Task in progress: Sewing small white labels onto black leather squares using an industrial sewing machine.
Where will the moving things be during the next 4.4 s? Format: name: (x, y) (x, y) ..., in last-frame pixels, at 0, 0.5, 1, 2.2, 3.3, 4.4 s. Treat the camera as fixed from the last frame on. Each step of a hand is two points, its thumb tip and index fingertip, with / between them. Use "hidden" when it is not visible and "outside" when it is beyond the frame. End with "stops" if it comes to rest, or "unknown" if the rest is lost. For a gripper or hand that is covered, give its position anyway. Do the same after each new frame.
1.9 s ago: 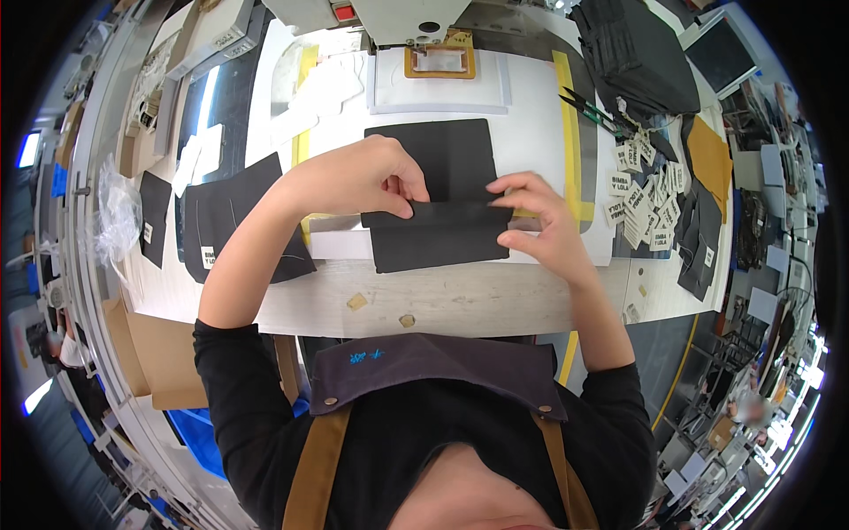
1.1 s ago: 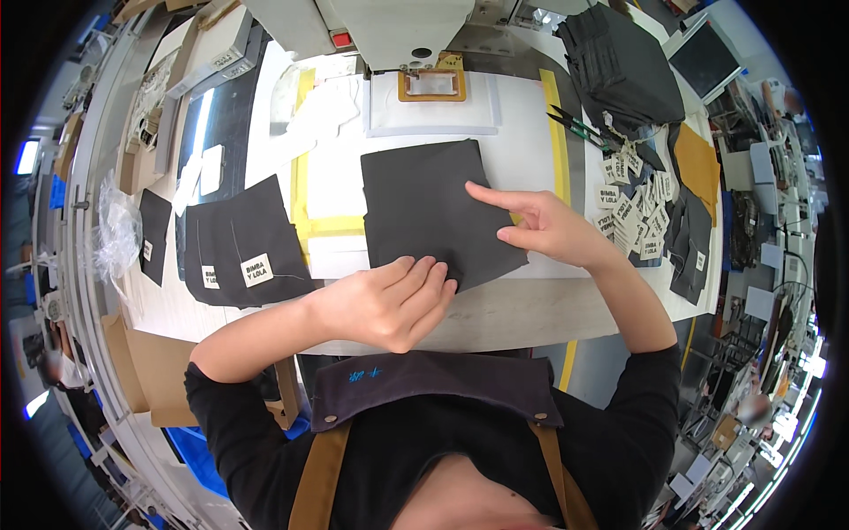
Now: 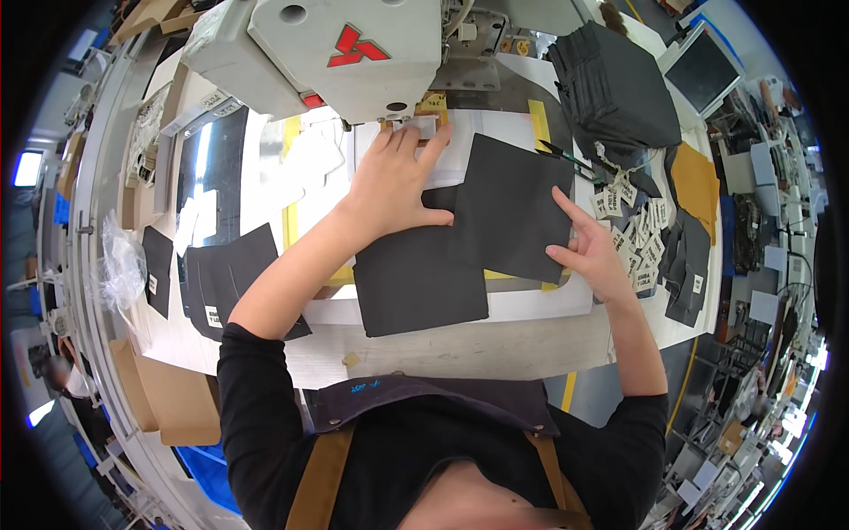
black leather square: (513, 208) (512, 191) (501, 160) (413, 143) stops
left hand: (446, 217)/(446, 131) (436, 231)/(449, 223) (422, 194)/(440, 182) (353, 180)/(371, 160) (365, 193)/(361, 167) (360, 192)/(366, 170)
right hand: (551, 251)/(553, 191) (548, 241)/(557, 183) (539, 199)/(546, 143) (482, 169)/(473, 155) (471, 189)/(462, 166) (472, 191)/(464, 172)

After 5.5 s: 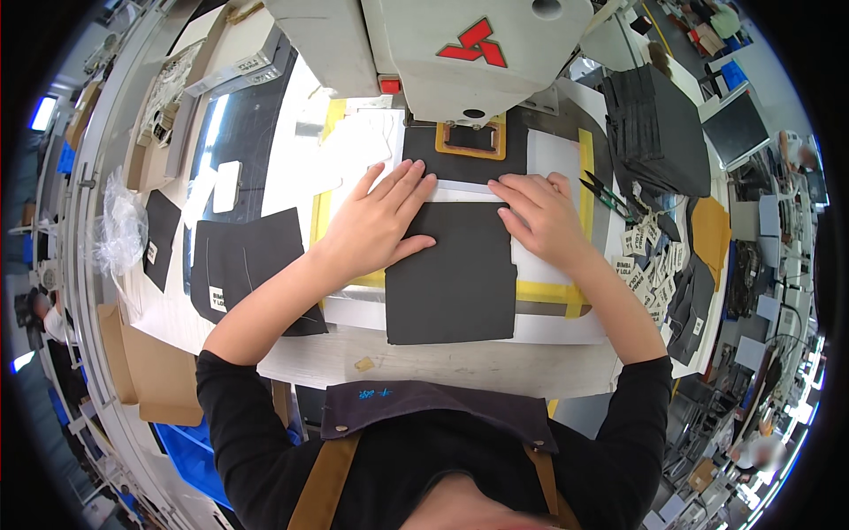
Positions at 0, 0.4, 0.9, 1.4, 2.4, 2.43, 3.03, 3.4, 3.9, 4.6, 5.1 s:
small white printed label: hidden hidden hidden hidden hidden hidden hidden hidden hidden (661, 275) (481, 196)
left hand: (429, 238)/(433, 178) (438, 229)/(425, 162) (437, 218)/(432, 163) (430, 237)/(440, 187) (425, 235)/(437, 187) (424, 234)/(437, 187) (425, 235)/(434, 186) (421, 233)/(437, 185) (410, 226)/(428, 181) (410, 221)/(429, 179) (452, 190)/(461, 186)
right hand: (502, 212)/(496, 187) (515, 180)/(514, 157) (521, 176)/(517, 154) (525, 193)/(515, 170) (531, 209)/(522, 195) (530, 211)/(520, 197) (541, 214)/(525, 194) (538, 219)/(526, 190) (636, 283)/(639, 265) (649, 273)/(649, 269) (488, 212)/(481, 203)

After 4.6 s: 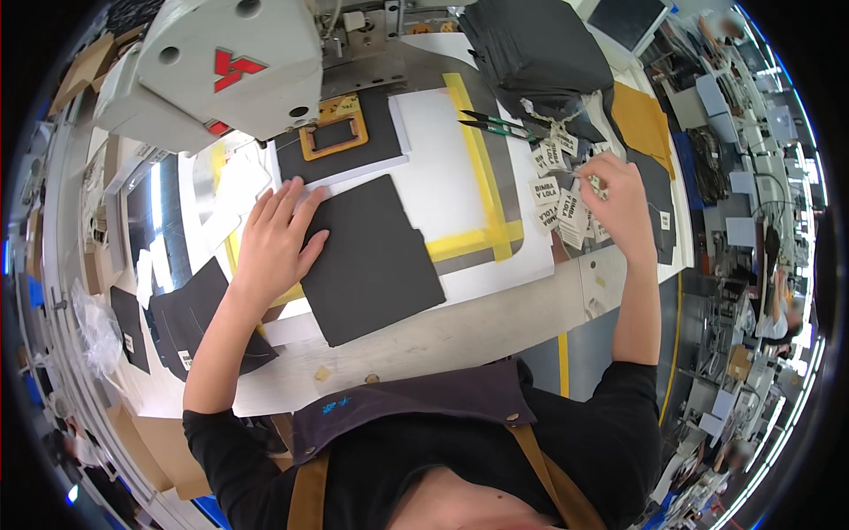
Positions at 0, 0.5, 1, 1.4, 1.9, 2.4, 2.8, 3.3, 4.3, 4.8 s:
small white printed label: (594, 184) (362, 179) (334, 135) (333, 133) (335, 131) (336, 134) (336, 135) (337, 138) (332, 135) (329, 134)
left hand: (317, 228)/(317, 184) (334, 185)/(339, 178) (327, 175)/(328, 157) (341, 187)/(335, 149) (353, 187)/(335, 143) (335, 188)/(301, 137) (332, 186)/(301, 140) (328, 187)/(302, 141) (313, 169)/(294, 135) (294, 172)/(286, 144)
right hand: (580, 187)/(578, 182) (375, 192)/(366, 186) (352, 145)/(345, 139) (351, 145)/(346, 139) (370, 167)/(352, 145) (371, 162)/(338, 143) (371, 162)/(338, 141) (372, 164)/(337, 145) (371, 154)/(343, 132) (379, 163)/(356, 147)

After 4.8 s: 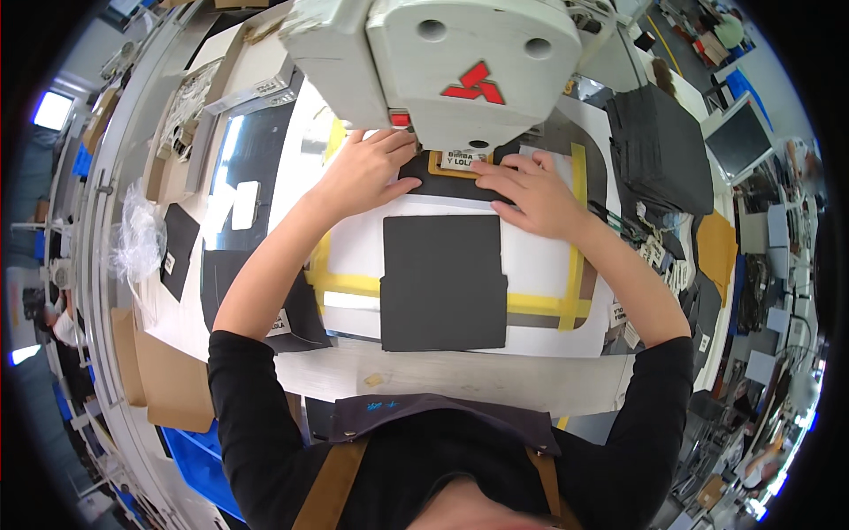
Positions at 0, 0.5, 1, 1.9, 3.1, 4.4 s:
black leather square: (456, 166) (449, 173) (451, 175) (446, 174) (448, 161) (486, 225)
small white printed label: (460, 160) (458, 165) (459, 171) (454, 164) (445, 154) (481, 240)
left hand: (414, 181)/(414, 151) (425, 192)/(442, 172) (427, 190)/(450, 176) (426, 186)/(448, 176) (401, 171)/(405, 149) (421, 267)/(436, 257)
right hand: (495, 206)/(481, 183) (486, 215)/(477, 192) (485, 215)/(481, 192) (479, 214)/(479, 196) (492, 188)/(491, 178) (531, 268)/(525, 261)

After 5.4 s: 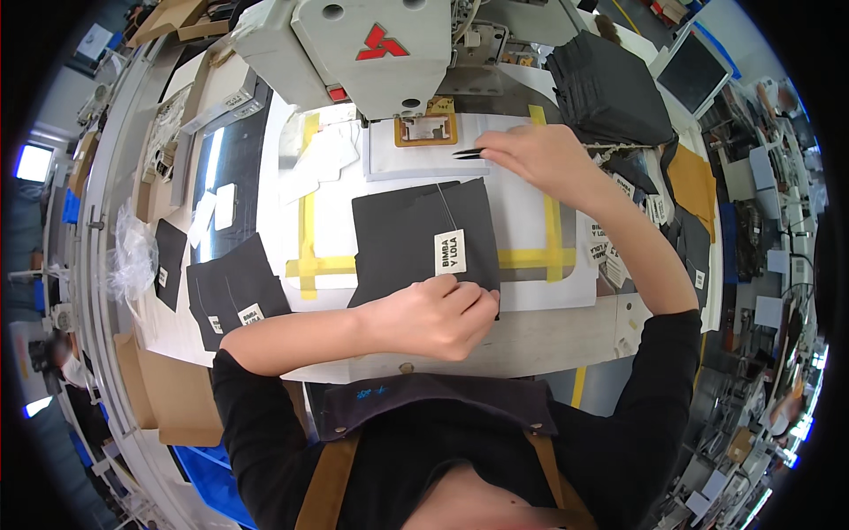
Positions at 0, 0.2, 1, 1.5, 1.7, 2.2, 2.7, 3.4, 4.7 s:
black leather square: (427, 248) (433, 247) (407, 241) (195, 237) (173, 279) (143, 347) (228, 298) (241, 326) hidden
small white printed label: (450, 252) (457, 249) hidden hidden hidden (139, 361) (231, 307) (247, 336) hidden
green-handled thread snips: (483, 154) (476, 156) (474, 150) (546, 149) (543, 149) (552, 166) (548, 183) (555, 187) (555, 187)
pile of labelled black leather squares: (236, 294) (236, 294) (236, 294) (236, 294) (236, 294) (236, 294) (236, 294) (273, 331) hidden
left hand: (469, 296)/(479, 295) (483, 293)/(486, 293) (417, 222)/(417, 211) (230, 160)/(242, 152) (200, 180)/(217, 173) (156, 294)/(158, 292) (252, 320)/(190, 309) (246, 317)/(243, 312) (155, 425)/(144, 454)
right hand: (492, 156)/(484, 142) (474, 165)/(451, 139) (477, 164)/(456, 140) (542, 156)/(532, 125) (538, 155)/(529, 125) (548, 168)/(541, 142) (546, 185)/(541, 159) (333, 333)/(298, 307) (418, 334)/(396, 311)

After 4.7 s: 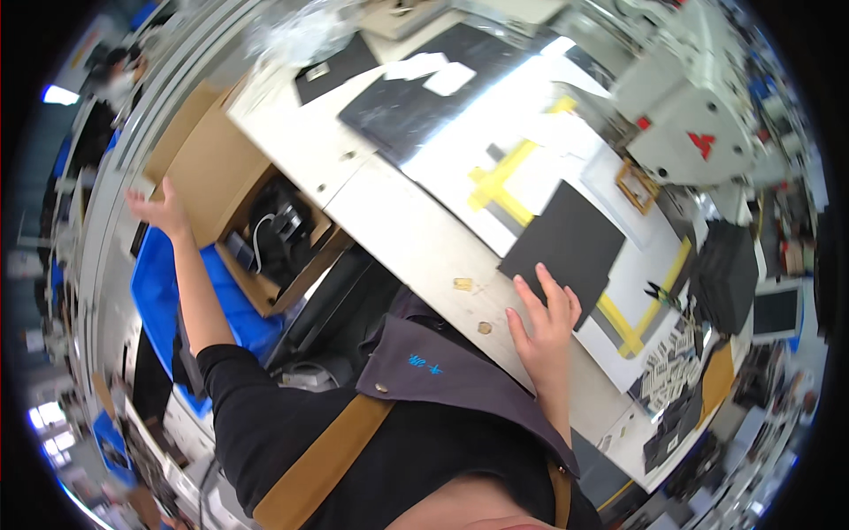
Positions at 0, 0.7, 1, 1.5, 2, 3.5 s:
white adhesive backing patch: hidden (527, 131) (576, 188) (611, 208) (606, 214) (620, 219)
left hand: (164, 181)/(127, 197) (522, 141)/(521, 122) (571, 190)/(579, 178) (612, 212)/(629, 197) (602, 216)/(619, 202) (592, 207)/(620, 225)
right hand: (509, 311)/(517, 280) (533, 298)/(547, 270) (590, 263)/(600, 246) (616, 222)/(612, 225) (606, 227)/(613, 247) (639, 221)/(620, 236)

